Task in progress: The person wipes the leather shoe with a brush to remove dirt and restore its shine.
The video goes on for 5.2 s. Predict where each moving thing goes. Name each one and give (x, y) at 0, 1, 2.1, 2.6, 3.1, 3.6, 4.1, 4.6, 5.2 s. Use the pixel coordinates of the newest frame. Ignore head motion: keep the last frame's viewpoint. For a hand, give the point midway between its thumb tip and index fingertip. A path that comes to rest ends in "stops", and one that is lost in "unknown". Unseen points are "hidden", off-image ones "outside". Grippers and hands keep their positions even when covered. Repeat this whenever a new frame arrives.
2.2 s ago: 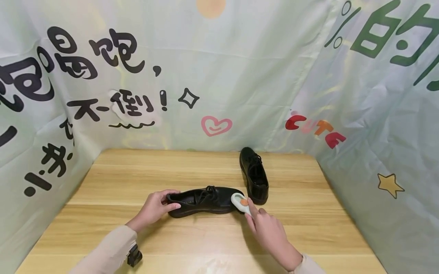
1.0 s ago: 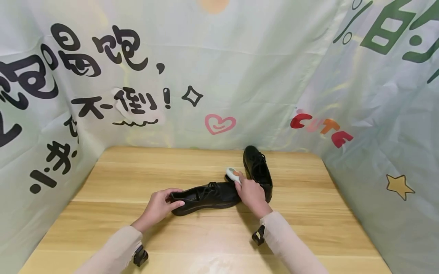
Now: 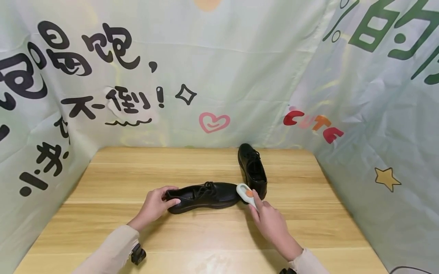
white shoe brush with orange button: (248, 196) (246, 184) (245, 185) (243, 185) (242, 186) (227, 187) (209, 198) (214, 195) (237, 181)
right hand: (255, 199) (254, 186) (253, 187) (251, 188) (249, 188) (235, 191) (218, 201) (222, 197) (243, 183)

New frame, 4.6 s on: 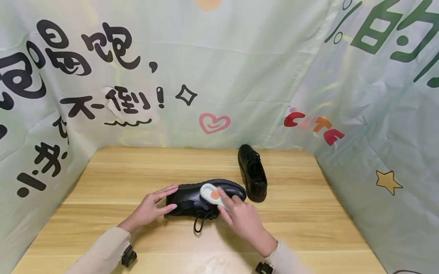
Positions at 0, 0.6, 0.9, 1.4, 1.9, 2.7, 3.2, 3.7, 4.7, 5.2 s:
white shoe brush with orange button: (214, 196) (237, 182) (221, 182) (191, 200) (225, 181) (205, 184) (182, 201) (209, 185) (194, 187) (169, 205)
right hand: (222, 199) (244, 185) (227, 185) (199, 201) (231, 183) (210, 184) (188, 202) (216, 188) (203, 191) (180, 207)

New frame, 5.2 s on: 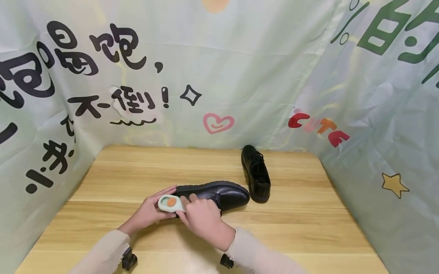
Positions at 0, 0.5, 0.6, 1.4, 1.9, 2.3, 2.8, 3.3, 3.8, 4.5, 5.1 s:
white shoe brush with orange button: (172, 204) (201, 183) (203, 182) (170, 206) (205, 186) (226, 180) (201, 193) (212, 187) (227, 180) (265, 168) (281, 183)
left hand: (177, 204) (178, 203) (178, 203) (178, 203) (179, 202) (179, 199) (179, 201) (180, 199) (179, 197) (178, 191) (175, 187)
right hand: (183, 206) (210, 188) (212, 187) (183, 208) (213, 189) (236, 188) (210, 197) (222, 191) (234, 185) (270, 177) (287, 190)

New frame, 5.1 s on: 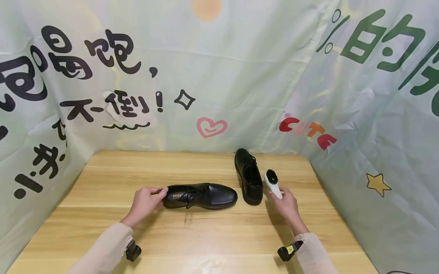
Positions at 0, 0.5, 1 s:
right hand: (279, 191) (278, 199) (279, 201)

